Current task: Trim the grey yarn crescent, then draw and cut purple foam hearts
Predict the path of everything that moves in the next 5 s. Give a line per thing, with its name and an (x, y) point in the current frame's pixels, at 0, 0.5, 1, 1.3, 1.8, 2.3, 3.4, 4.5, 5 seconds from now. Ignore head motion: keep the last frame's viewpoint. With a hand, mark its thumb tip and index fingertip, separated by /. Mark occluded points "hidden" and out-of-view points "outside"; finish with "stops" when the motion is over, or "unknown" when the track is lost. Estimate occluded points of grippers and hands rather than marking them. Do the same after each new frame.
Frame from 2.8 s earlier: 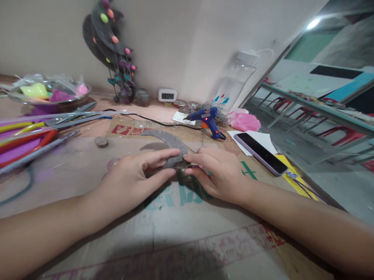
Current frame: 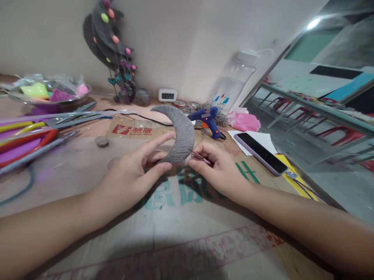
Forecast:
small thread snips: (200, 157) (202, 152) (204, 147) (204, 147) (203, 148) (205, 147) (205, 148) (205, 144) (205, 144)
left hand: (172, 162)/(173, 133) (181, 171)/(174, 173) (178, 160)/(169, 173) (170, 150)/(168, 169) (173, 161)/(166, 176) (177, 165)/(166, 176) (175, 161)/(170, 175) (175, 173)/(175, 171) (174, 172)/(169, 173)
right hand: (185, 159)/(196, 162) (182, 155)/(189, 163) (187, 148)/(199, 161) (186, 149)/(198, 161) (187, 150)/(197, 163) (188, 149)/(197, 160) (188, 148)/(198, 161) (189, 145)/(199, 159) (189, 145)/(199, 159)

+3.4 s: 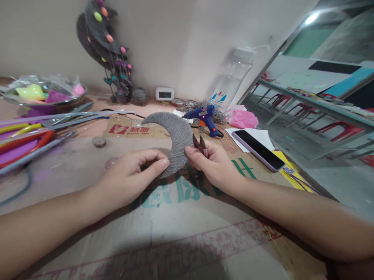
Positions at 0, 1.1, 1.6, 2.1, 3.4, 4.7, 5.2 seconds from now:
grey yarn-wrapped crescent: (181, 135) (181, 130) (181, 132) (181, 134) (177, 137) (173, 134) (173, 135)
small thread snips: (200, 145) (200, 142) (200, 142) (201, 145) (194, 142) (183, 161) (183, 161)
left hand: (171, 159)/(167, 173) (171, 172)/(172, 169) (171, 170)/(167, 171) (170, 166)/(165, 172) stops
right hand: (183, 146)/(194, 159) (184, 143)/(195, 157) (184, 143)/(195, 157) (184, 146)/(194, 157) (186, 142)/(190, 155) (188, 161)/(181, 158) (189, 160)/(182, 159)

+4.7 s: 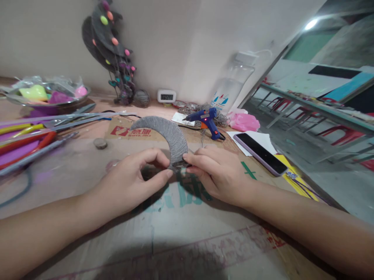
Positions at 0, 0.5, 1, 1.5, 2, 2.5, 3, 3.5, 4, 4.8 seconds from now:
grey yarn-wrapped crescent: (175, 137) (176, 137) (176, 137) (176, 138) (181, 134) (183, 137) (184, 136) stops
small thread snips: (185, 164) (186, 165) (186, 164) (185, 166) (196, 160) (201, 159) (205, 149) (203, 149) (201, 149) (199, 151)
left hand: (170, 171)/(164, 173) (171, 171)/(164, 174) (171, 171)/(165, 174) (170, 173)/(164, 175) (170, 167)/(165, 170) (177, 169)/(170, 177) (167, 151)/(163, 164) (175, 164)/(168, 173) (170, 161)/(169, 173) (169, 162)/(167, 175)
right hand: (190, 164)/(183, 161) (192, 164)/(185, 162) (190, 166)/(184, 161) (189, 166)/(183, 163) (189, 167)/(189, 157) (183, 160)/(199, 170) (186, 153)/(200, 163) (185, 155)/(198, 163) (183, 155)/(198, 164) (181, 156)/(187, 163)

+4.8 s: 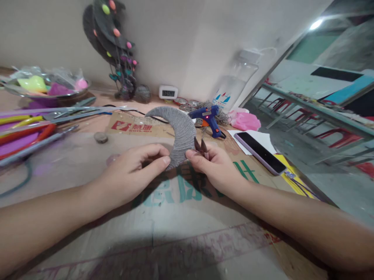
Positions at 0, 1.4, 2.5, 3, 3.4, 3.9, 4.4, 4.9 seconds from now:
small thread snips: (201, 148) (201, 146) (188, 158) (187, 160) stops
left hand: (170, 158)/(168, 170) (175, 164)/(171, 168) (171, 163)/(163, 167) (171, 165)/(163, 169) stops
right hand: (183, 152)/(188, 159) (186, 149)/(196, 161) (193, 159)/(187, 156) (193, 160)/(188, 160) (193, 160)/(187, 159) (192, 161)/(187, 158) stops

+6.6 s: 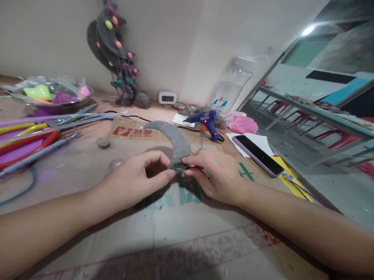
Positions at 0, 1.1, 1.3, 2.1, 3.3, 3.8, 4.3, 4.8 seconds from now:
grey yarn-wrapped crescent: (179, 140) (181, 141) (188, 131) (185, 143) (183, 143) (183, 138) (179, 141) (177, 141)
small thread snips: (185, 166) (195, 148) (204, 149) (204, 144) (203, 157) (201, 158) (196, 156) (195, 163)
left hand: (173, 172)/(165, 174) (176, 170)/(175, 171) (179, 173)/(178, 170) (176, 175)/(175, 176) (173, 163)/(159, 184) (173, 174)/(164, 181) (174, 172)/(164, 179) (172, 168)/(161, 174)
right hand: (187, 167)/(184, 165) (184, 154)/(189, 157) (185, 156)/(198, 162) (189, 148)/(202, 162) (185, 158)/(196, 171) (184, 159)/(196, 171) (185, 156)/(194, 170) (190, 172)/(184, 159)

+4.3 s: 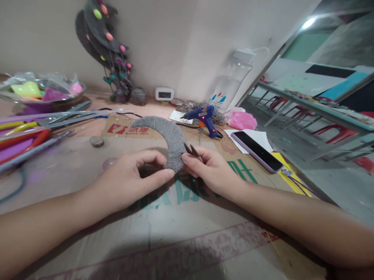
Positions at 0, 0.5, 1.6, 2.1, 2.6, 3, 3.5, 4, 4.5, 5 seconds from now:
small thread snips: (193, 152) (192, 160) (183, 162) (185, 162) (182, 164) stops
right hand: (181, 153)/(191, 167) (187, 170)/(180, 156) (188, 164)/(181, 160) (188, 164)/(182, 159) (187, 165)/(180, 160) (188, 163)/(182, 163) (189, 165)/(181, 161) (188, 165)/(180, 159) (186, 166)/(179, 162) (184, 166)/(179, 164)

